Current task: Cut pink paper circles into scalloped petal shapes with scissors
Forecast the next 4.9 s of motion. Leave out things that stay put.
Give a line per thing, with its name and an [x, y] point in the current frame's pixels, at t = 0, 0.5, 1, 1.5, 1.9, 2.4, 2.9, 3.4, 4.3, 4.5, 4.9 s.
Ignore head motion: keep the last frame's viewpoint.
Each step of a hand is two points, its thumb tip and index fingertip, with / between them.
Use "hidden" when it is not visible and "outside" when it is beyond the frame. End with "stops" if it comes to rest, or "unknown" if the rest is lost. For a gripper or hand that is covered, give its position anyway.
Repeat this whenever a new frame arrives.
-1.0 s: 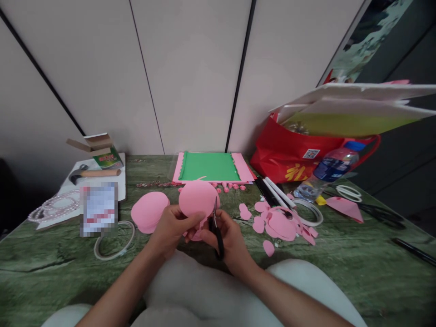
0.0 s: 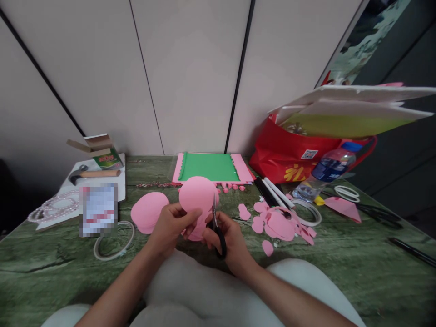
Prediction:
right hand: [199, 231]/[206, 224] [196, 234]/[204, 228] [196, 235]/[210, 213] stops

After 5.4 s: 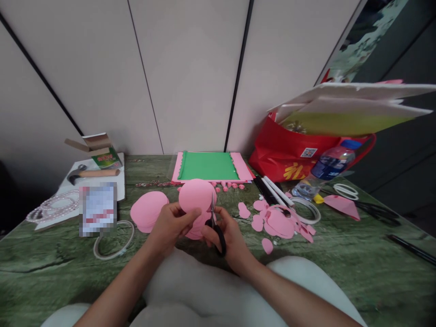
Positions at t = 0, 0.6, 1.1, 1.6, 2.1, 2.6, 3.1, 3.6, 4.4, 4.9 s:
left hand: [203, 209]/[191, 222] [202, 208]/[192, 222] [204, 210]/[193, 223] [202, 207]/[191, 221] [202, 207]/[196, 221] [204, 210]/[191, 224] [203, 209]/[191, 222] [200, 203]/[195, 211] [203, 208]/[198, 226] [204, 213]/[197, 226]

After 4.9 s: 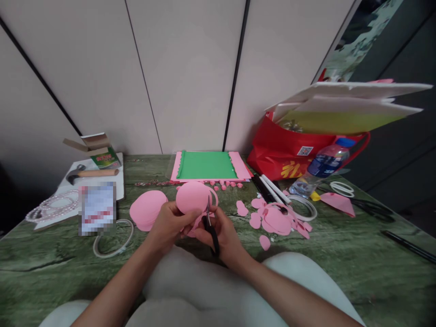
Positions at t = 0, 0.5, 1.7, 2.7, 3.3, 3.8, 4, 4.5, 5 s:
left hand: [202, 211]/[195, 224] [202, 210]/[193, 222] [202, 207]/[194, 221] [201, 207]/[192, 221] [202, 208]/[192, 222] [202, 208]/[192, 220] [202, 207]/[190, 220] [200, 205]/[189, 216] [200, 203]/[197, 213]

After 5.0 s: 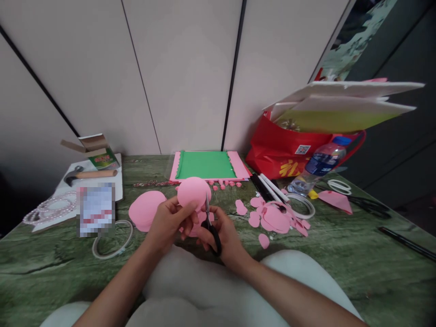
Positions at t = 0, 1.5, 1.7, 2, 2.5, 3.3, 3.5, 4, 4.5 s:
left hand: [199, 203]/[196, 212] [202, 210]/[194, 220] [203, 211]/[194, 221] [203, 209]/[194, 220] [203, 208]/[192, 219] [202, 210]/[194, 219] [201, 210]/[193, 220] [200, 209]/[192, 219] [199, 207]/[190, 217]

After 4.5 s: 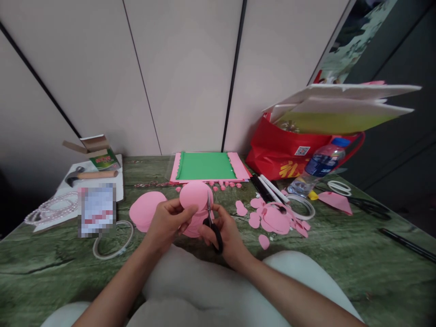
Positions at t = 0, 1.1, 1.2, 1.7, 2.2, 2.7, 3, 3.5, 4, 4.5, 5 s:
right hand: [194, 229]/[206, 211] [192, 234]/[203, 212] [192, 233]/[203, 211] [192, 233]/[203, 212] [194, 229]/[203, 213] [193, 231]/[199, 217] [192, 234]/[202, 215] [192, 236]/[202, 215] [192, 233]/[201, 219] [193, 232]/[201, 222] [191, 234]/[197, 226]

